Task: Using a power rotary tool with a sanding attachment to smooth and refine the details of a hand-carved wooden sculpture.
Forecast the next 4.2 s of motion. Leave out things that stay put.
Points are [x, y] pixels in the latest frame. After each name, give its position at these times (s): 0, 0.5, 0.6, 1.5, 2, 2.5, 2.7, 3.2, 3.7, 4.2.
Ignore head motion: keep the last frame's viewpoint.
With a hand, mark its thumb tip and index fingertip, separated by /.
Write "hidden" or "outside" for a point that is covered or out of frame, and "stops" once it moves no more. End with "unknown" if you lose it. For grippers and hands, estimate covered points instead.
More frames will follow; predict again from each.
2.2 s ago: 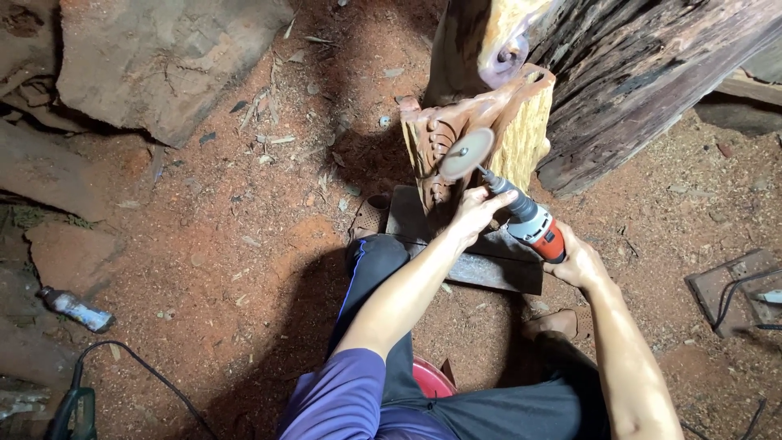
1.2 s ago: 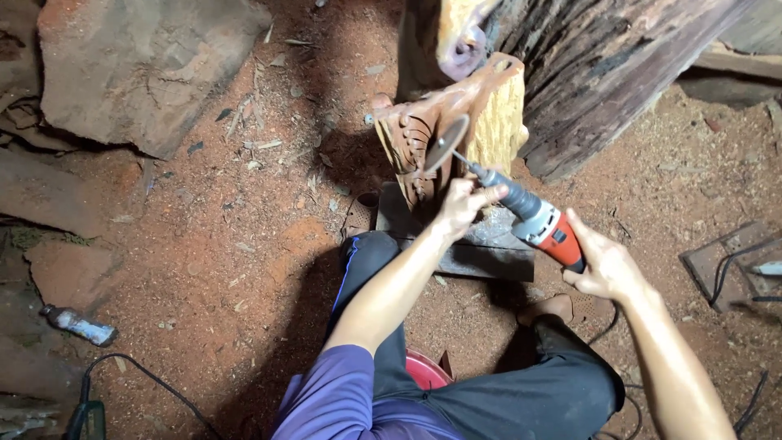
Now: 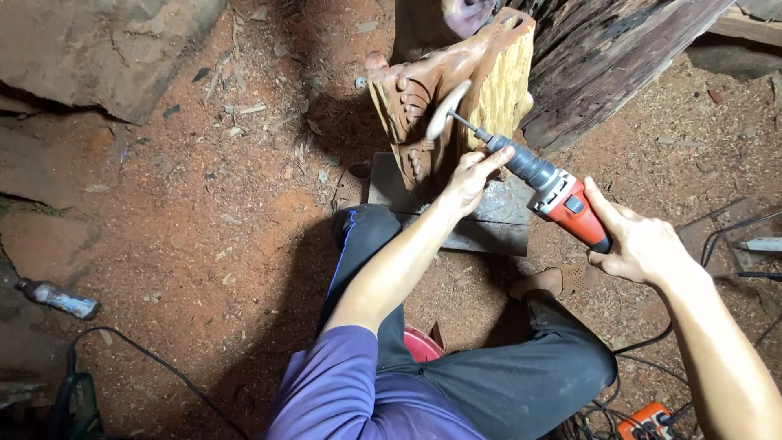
red and grey rotary tool with sanding disc: [552, 192] [547, 212] [539, 220] [541, 213] [553, 205] [546, 203] [545, 202] [545, 202] [537, 206] [505, 322]
left hand: [509, 150]/[513, 151] [497, 171]/[509, 170] [490, 179]/[507, 174] [488, 162]/[520, 160] [506, 149]/[530, 153] [511, 143]/[520, 154] [511, 141]/[522, 148] [515, 140]/[523, 130] [508, 147]/[517, 138] [511, 259]/[505, 270]
right hand: [591, 261]/[588, 178] [591, 285]/[580, 198] [592, 297]/[575, 206] [564, 298]/[588, 203] [575, 291]/[604, 197] [562, 287]/[595, 197] [557, 286]/[590, 198] [558, 286]/[590, 198] [553, 288]/[581, 202] [487, 379]/[551, 315]

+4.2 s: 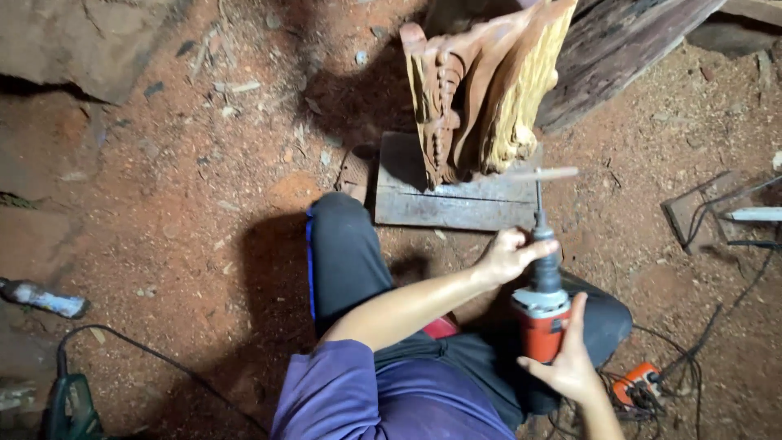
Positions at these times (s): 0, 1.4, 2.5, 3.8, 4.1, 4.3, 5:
red and grey rotary tool with sanding disc: [542, 301] [582, 291] [505, 219] [500, 223] [501, 223] [499, 220] [473, 216]
left hand: [551, 240]/[543, 251] [426, 265]/[434, 280] [470, 185]/[477, 179] [465, 189]/[478, 183] [474, 186]/[478, 181] [471, 185]/[476, 179] [453, 175]/[462, 165]
right hand: [524, 356]/[586, 292] [599, 319]/[561, 288] [506, 254]/[485, 189] [507, 250]/[490, 192] [503, 254]/[488, 192] [502, 255]/[487, 192] [462, 254]/[455, 185]

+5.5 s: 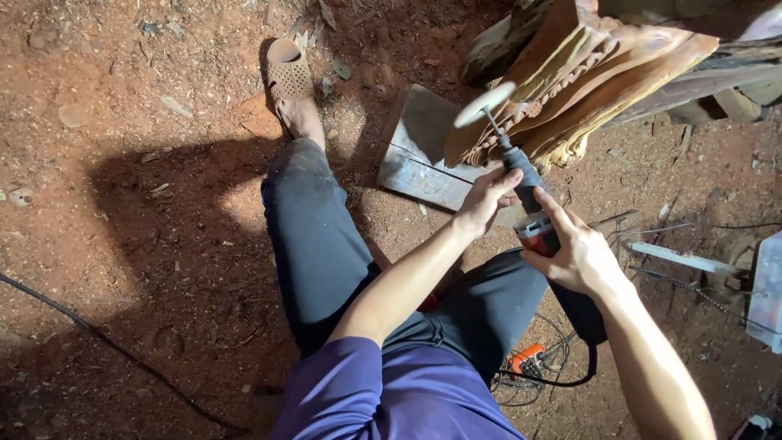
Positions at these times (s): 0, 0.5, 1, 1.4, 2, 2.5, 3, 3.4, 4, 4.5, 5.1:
red and grey rotary tool with sanding disc: [538, 224] [541, 205] [538, 194] [532, 187] [552, 208] [665, 202] [658, 209] [663, 206] [571, 302] [613, 244] [671, 195]
left hand: [522, 169]/[522, 162] [533, 146]/[533, 141] [580, 135]/[569, 136] [574, 125]/[567, 97] [598, 149]/[588, 123] [675, 137]/[632, 124] [652, 142]/[626, 142] [662, 140]/[632, 137] [611, 249]/[600, 246] [640, 204]/[638, 190] [650, 153]/[644, 144]
right hand: [522, 256]/[536, 187] [523, 242]/[550, 167] [509, 224]/[583, 155] [501, 219]/[573, 160] [529, 241]/[593, 169] [649, 246]/[676, 153] [650, 251]/[664, 158] [651, 249]/[670, 157] [587, 336]/[539, 280] [620, 271]/[605, 211] [646, 213]/[657, 185]

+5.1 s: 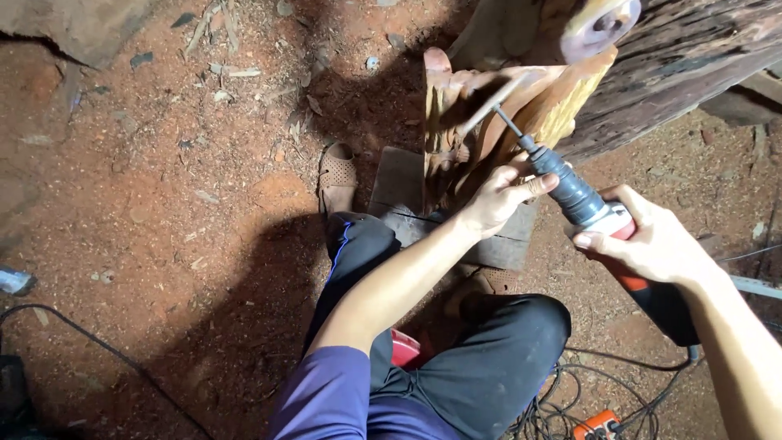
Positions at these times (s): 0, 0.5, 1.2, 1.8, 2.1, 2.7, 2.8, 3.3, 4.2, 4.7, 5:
red and grey rotary tool with sanding disc: [604, 221] [597, 225] [579, 270] [619, 225] [611, 228] [613, 227] [610, 228] [622, 235] [622, 237] [615, 239] [621, 248]
left hand: [552, 181]/[560, 171] [543, 189]/[555, 176] [555, 218]/[557, 216] [567, 187]/[569, 185] [557, 195]/[560, 188] [562, 191]/[564, 190] [557, 196]/[562, 190] [566, 201]/[576, 190] [569, 197]/[579, 186] [559, 202]/[573, 194] [557, 210]/[571, 203]
right hand: [582, 243]/[600, 210] [575, 251]/[595, 213] [572, 295]/[572, 247] [603, 248]/[619, 210] [597, 252]/[612, 216] [598, 252]/[615, 214] [597, 254]/[611, 216] [607, 264]/[626, 223] [605, 261]/[626, 221] [597, 265]/[619, 226] [597, 276]/[619, 231]

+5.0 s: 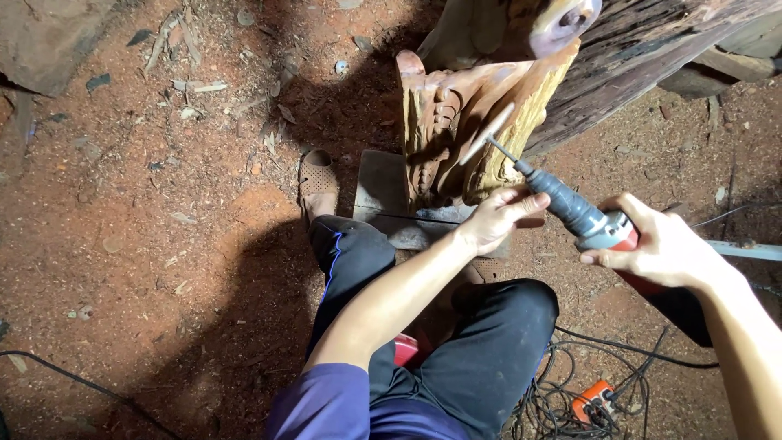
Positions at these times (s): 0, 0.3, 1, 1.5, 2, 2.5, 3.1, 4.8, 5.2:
red and grey rotary tool with sanding disc: [605, 232] [605, 235] [595, 259] [633, 400] [629, 407] [635, 403] [637, 410] [618, 365] [603, 353]
carved wooden sculpture: [475, 127] [475, 127] [475, 127] [475, 127] [474, 131] [534, 180] [485, 200] [471, 144] [463, 147]
left hand: [542, 201]/[554, 193] [545, 201]/[558, 190] [547, 227]/[559, 218] [450, 352]/[446, 329] [443, 160]/[425, 136] [500, 199]/[472, 167] [496, 196]/[499, 157] [481, 145]/[504, 90] [523, 329]/[535, 345]
right hand: [586, 262]/[601, 216] [588, 262]/[603, 217] [579, 291]/[595, 254] [662, 433]/[622, 377] [654, 438]/[624, 385] [668, 430]/[636, 374] outside/[632, 415] outside/[614, 401] [631, 375]/[593, 332]

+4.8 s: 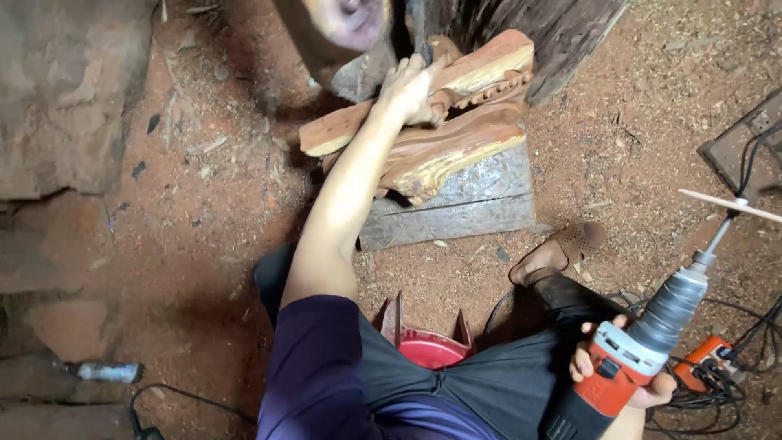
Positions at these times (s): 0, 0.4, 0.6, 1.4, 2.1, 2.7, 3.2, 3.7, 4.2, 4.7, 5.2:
red and grey rotary tool with sanding disc: [632, 350] [588, 345] [544, 314] [507, 226] [480, 233] [441, 241] [434, 242] [434, 257] [423, 247] stops
left hand: [437, 124]/[443, 56] [528, 315]/[547, 330] [505, 295]/[519, 301] [520, 180]/[507, 179] [490, 190]/[486, 191] [449, 197]/[448, 200] [440, 198]/[440, 201] [455, 215]/[450, 220] [435, 201]/[431, 211] [442, 205]/[438, 212] [440, 206]/[436, 211]
right hand: outside/[629, 396] [632, 367]/[567, 322] [574, 345]/[529, 294] [488, 234]/[495, 220] [469, 239]/[481, 223] [431, 243]/[443, 230] [424, 247]/[437, 230] [407, 296]/[421, 271] [408, 287]/[420, 269] [410, 285]/[423, 267] [415, 286]/[427, 268]

